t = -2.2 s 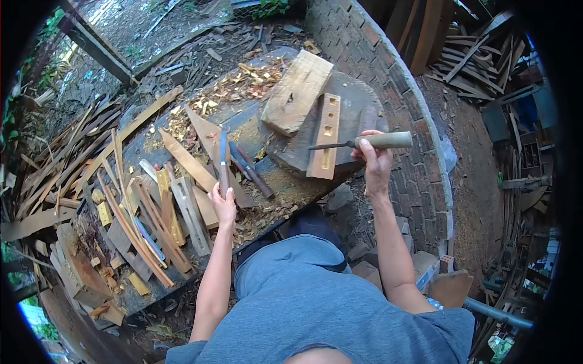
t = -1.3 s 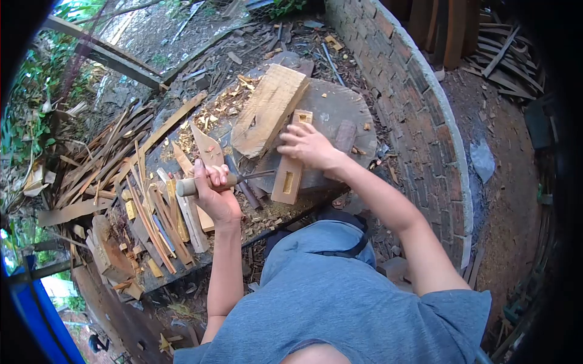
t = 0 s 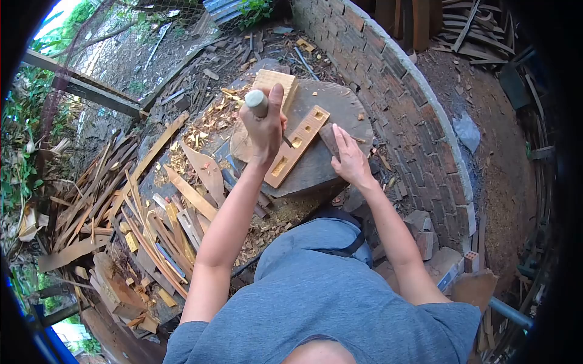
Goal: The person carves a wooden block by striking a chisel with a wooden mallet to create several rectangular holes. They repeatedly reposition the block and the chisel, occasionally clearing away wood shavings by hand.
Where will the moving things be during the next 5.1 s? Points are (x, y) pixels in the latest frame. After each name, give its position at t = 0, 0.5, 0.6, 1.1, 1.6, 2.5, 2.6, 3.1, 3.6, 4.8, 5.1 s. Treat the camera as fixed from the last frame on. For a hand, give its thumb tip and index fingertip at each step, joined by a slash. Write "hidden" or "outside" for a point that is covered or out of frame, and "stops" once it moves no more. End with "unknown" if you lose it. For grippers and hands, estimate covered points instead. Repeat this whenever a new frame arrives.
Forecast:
long chisel with pale handle: (271, 120) (289, 108) (290, 107) (282, 106) (292, 108) (274, 160) (271, 163) (232, 127) (242, 123) (293, 72) (297, 72)
narrow wooden piece with rectangular holes: (297, 146) (297, 146) (297, 146) (297, 146) (297, 146) (298, 140) (296, 140) (257, 109) (269, 111) (309, 121) (309, 121)
thick pale wooden block: (260, 116) (260, 116) (260, 116) (260, 116) (260, 116) (260, 116) (260, 116) (269, 118) (281, 121) (312, 141) (312, 141)
dark wooden mallet block: (335, 146) (336, 143) (337, 143) (358, 147) (348, 142) (355, 145) stops
left hand: (277, 85)/(276, 99) (303, 77)/(301, 93) (305, 76)/(300, 91) (291, 78)/(288, 88) (308, 95)/(303, 112) (305, 145)/(293, 134) (302, 150)/(291, 139) (274, 110)/(250, 101) (289, 124)/(267, 105) (308, 37)/(304, 55) (316, 43)/(309, 63)
right hand: (334, 158)/(337, 125) (334, 156)/(345, 128) (333, 155)/(345, 130) (359, 137)/(348, 143) (350, 156)/(345, 142) (360, 164)/(363, 134) stops

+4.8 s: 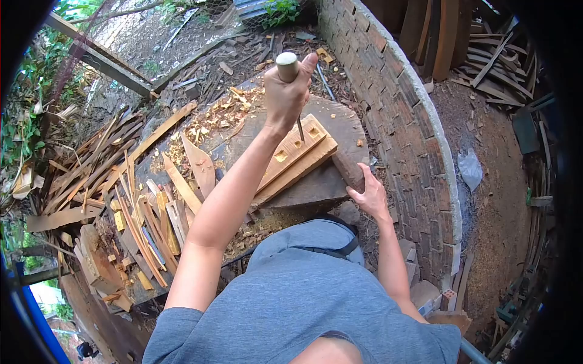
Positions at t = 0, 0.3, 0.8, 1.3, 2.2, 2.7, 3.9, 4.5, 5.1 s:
long chisel with pale handle: (292, 94) (296, 94) (303, 94) (310, 94) (316, 94) (315, 94) (322, 100) (291, 100) (293, 98)
dark wooden mallet block: (350, 171) (350, 171) (349, 172) (349, 171) (349, 169) hidden (417, 87) (355, 107) (326, 143)
left hand: (313, 59)/(307, 77) (321, 66)/(311, 85) (332, 69)/(318, 92) (340, 70)/(327, 89) (346, 73)/(333, 88) (344, 74)/(330, 90) (345, 87)/(337, 92) (311, 85)/(308, 103) (313, 78)/(306, 94)

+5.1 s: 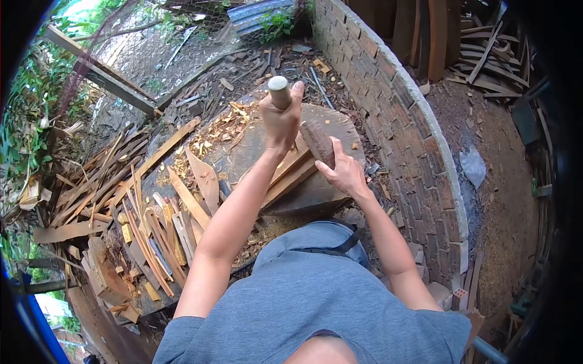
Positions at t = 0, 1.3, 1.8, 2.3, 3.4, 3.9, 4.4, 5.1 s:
long chisel with pale handle: (283, 105) (292, 107) (291, 106) (293, 106) (300, 111) (251, 122) (274, 111) (288, 103)
dark wooden mallet block: (321, 147) (321, 150) (321, 148) (321, 149) (309, 79) (310, 144) (307, 141) (309, 83)
left hand: (300, 85)/(295, 101) (311, 89)/(305, 109) (311, 88)/(304, 108) (314, 89)/(305, 108) (315, 106)/(311, 109) (248, 91)/(245, 109) (286, 84)/(280, 98) (308, 94)/(304, 104)
right hand: (319, 164)/(334, 137) (318, 165)/(333, 138) (319, 165)/(333, 138) (319, 164)/(333, 137) (326, 100)/(339, 69) (314, 162)/(326, 138) (311, 161)/(325, 136) (321, 101)/(336, 76)

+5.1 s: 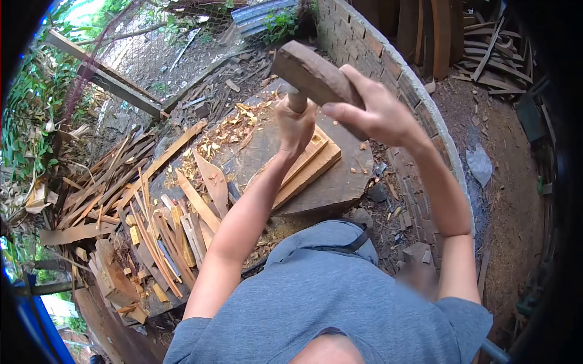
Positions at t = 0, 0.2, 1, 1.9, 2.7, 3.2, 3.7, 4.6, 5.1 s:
long chisel with pale handle: (297, 106) (310, 109) (319, 103) (249, 124) (275, 108) (282, 106) (293, 97) (302, 96) (258, 115)
dark wooden mallet block: (319, 86) (328, 47) (351, 45) (319, 139) (319, 139) (319, 139) (341, 84) (323, 66) (319, 140)
left hand: (316, 96)/(313, 106) (325, 101)/(322, 109) (333, 96)/(329, 99) (245, 94)/(247, 107) (286, 81)/(283, 95) (294, 76)/(291, 92) (307, 79)/(300, 88) (318, 86)/(311, 88) (258, 84)/(259, 99)
right hand: (331, 104)/(345, 78) (330, 100)/(346, 71) (351, 87)/(360, 53) (323, 156)/(336, 132) (321, 158)/(336, 138) (321, 160)/(336, 139) (342, 95)/(343, 86) (331, 90)/(341, 66) (322, 159)/(336, 142)

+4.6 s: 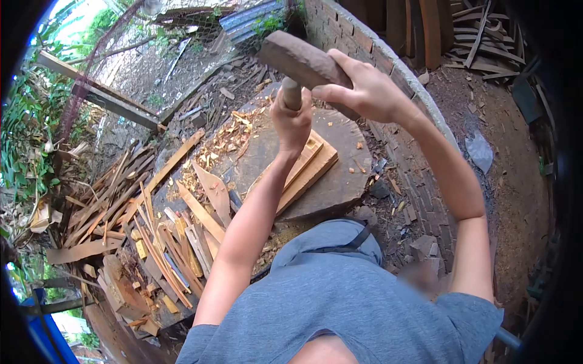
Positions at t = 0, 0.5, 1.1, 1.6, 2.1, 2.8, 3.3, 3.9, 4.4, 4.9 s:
long chisel with pale handle: (292, 102) (251, 125) (268, 116) (274, 113) (274, 113) (277, 112) (283, 108) (289, 108) (257, 127) (254, 121)
dark wooden mallet block: (310, 70) (315, 143) (314, 144) (314, 145) (314, 145) (275, 81) (268, 33) (291, 32) (316, 128) (318, 146)
left hand: (308, 90)/(301, 93) (248, 94)/(250, 108) (274, 87)/(272, 101) (282, 86)/(279, 99) (282, 87)/(278, 99) (292, 92)/(285, 94) (295, 95)/(288, 95) (302, 95)/(295, 96) (255, 97)/(256, 108) (245, 92)/(250, 104)
right hand: (320, 94)/(329, 68) (319, 162)/(332, 144) (319, 164)/(332, 144) (320, 164)/(331, 142) (320, 165)/(331, 142) (296, 99)/(307, 68) (287, 78)/(301, 48) (291, 85)/(301, 48) (319, 144)/(330, 126) (324, 165)/(336, 139)

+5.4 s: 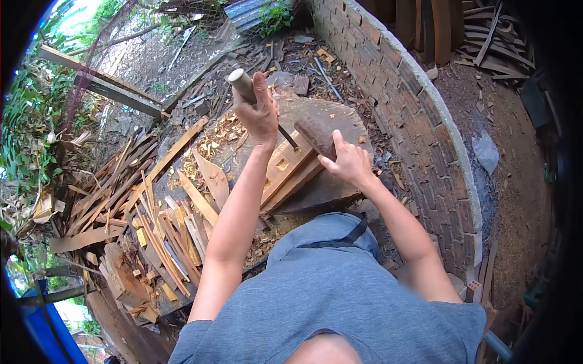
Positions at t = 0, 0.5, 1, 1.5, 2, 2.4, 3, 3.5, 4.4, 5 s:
long chisel with pale handle: (261, 107) (260, 111) (257, 111) (258, 112) (262, 110) (269, 106) (272, 112) (248, 123) (285, 105) (297, 92)
dark wooden mallet block: (318, 138) (318, 138) (318, 139) (318, 139) (320, 135) (266, 39) (263, 78) (316, 139) (318, 139) (332, 126)
left hand: (259, 76)/(260, 85) (255, 79)/(256, 89) (255, 83)/(255, 90) (257, 83)/(253, 93) (264, 84)/(256, 91) (281, 86)/(268, 89) (282, 93)/(266, 89) (234, 89)/(245, 107) (302, 80)/(295, 100) (315, 76)/(309, 88)

